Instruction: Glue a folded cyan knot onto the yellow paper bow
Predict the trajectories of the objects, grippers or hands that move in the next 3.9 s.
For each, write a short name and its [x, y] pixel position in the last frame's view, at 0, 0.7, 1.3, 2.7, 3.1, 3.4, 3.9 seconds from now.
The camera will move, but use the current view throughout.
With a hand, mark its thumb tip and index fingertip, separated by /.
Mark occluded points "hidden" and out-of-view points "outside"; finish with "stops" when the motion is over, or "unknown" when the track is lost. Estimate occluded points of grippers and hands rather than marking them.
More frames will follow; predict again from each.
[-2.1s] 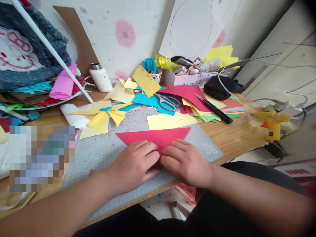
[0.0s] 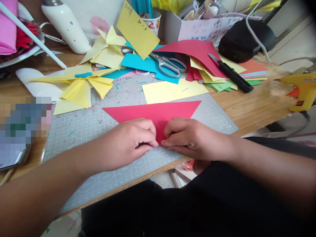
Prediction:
left hand: [151, 145]/[157, 151] [148, 147]/[150, 156] [140, 142]/[153, 149] [140, 139]/[158, 151] [139, 143]/[161, 151] [138, 144]/[157, 153] [138, 141]/[159, 150]
right hand: [167, 145]/[167, 151] [170, 150]/[165, 150] [170, 152]/[168, 153] [171, 141]/[170, 148] [170, 141]/[172, 148] [168, 140]/[170, 146] [170, 141]/[177, 147]

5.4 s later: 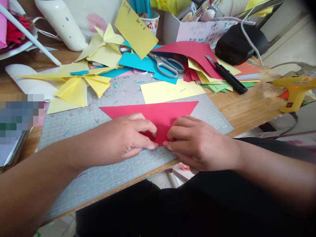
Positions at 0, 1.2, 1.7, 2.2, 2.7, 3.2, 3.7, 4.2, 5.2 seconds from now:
red triangular paper with pleats: [155, 117] [121, 88] [138, 75] [150, 110] [152, 115] stops
left hand: [142, 144]/[156, 151] [144, 141]/[134, 125] [109, 108]/[125, 101] [148, 132]/[147, 136] [152, 141]/[151, 149] [151, 141]/[155, 146] [150, 141]/[156, 147] [147, 144]/[151, 152] [146, 144]/[154, 150]

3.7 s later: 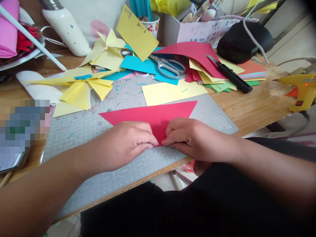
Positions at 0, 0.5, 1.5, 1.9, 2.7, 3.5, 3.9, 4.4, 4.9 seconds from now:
red triangular paper with pleats: [154, 118] [155, 119] [154, 119] [155, 120] [152, 125] [129, 80] [172, 88] [156, 112] [155, 117]
left hand: [152, 143]/[158, 149] [149, 146]/[153, 154] [148, 146]/[156, 152] [142, 148]/[154, 155] unknown
right hand: [170, 142]/[163, 151] [172, 144]/[164, 152] [170, 151]/[165, 153] [172, 152]/[171, 154] [174, 149]/[173, 151] unknown

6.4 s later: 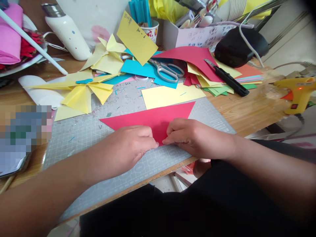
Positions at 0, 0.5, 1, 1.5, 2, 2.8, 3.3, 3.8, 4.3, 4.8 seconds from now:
red triangular paper with pleats: [154, 121] [154, 121] [154, 121] [154, 121] [156, 124] [152, 125] [76, 75] [143, 95] [153, 121] [153, 119]
left hand: [148, 146]/[157, 153] [151, 145]/[155, 151] [151, 146]/[157, 152] [146, 149]/[153, 156] [145, 145]/[148, 153] [127, 133]/[136, 149] [140, 137]/[140, 126] [118, 118]/[127, 115] [156, 145]/[152, 151] [153, 139]/[157, 144]
right hand: [173, 140]/[163, 149] [174, 142]/[160, 148] [175, 141]/[164, 151] [173, 146]/[166, 149] [180, 144]/[173, 149] [162, 147]/[154, 147] unknown

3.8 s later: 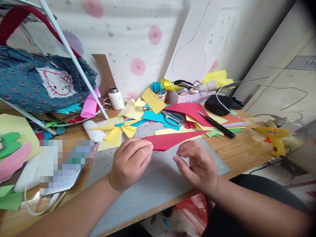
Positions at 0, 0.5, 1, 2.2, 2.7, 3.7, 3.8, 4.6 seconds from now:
red triangular paper with pleats: [163, 141] [165, 155] [165, 154] [165, 154] [165, 155] [166, 157] stops
left hand: [149, 151]/[156, 151] [167, 174]/[164, 180] [165, 169]/[168, 174] [164, 172]/[167, 178] [162, 172]/[167, 179] [154, 176]/[160, 182] [155, 174]/[161, 182] [142, 173]/[158, 182]
right hand: [174, 160]/[177, 159] [173, 172]/[173, 176] [177, 168]/[172, 174] [179, 168]/[171, 176] [181, 170]/[173, 177] [182, 172]/[176, 176] [182, 173]/[176, 176] [182, 170]/[177, 171]

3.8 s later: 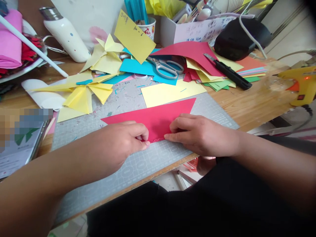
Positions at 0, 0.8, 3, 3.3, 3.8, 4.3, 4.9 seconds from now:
red triangular paper with pleats: [155, 121] [154, 122] [157, 121] [156, 122] [148, 119] hidden [157, 118]
left hand: [140, 144]/[149, 151] [122, 145]/[146, 151] [137, 139]/[140, 144] [140, 142]/[143, 149] [125, 139]/[133, 159] [138, 133]/[129, 126] [141, 131]/[144, 140]
right hand: [178, 138]/[169, 142] [177, 135]/[170, 136] [190, 137]/[182, 143] [191, 133]/[184, 141] [165, 134]/[153, 132] unknown

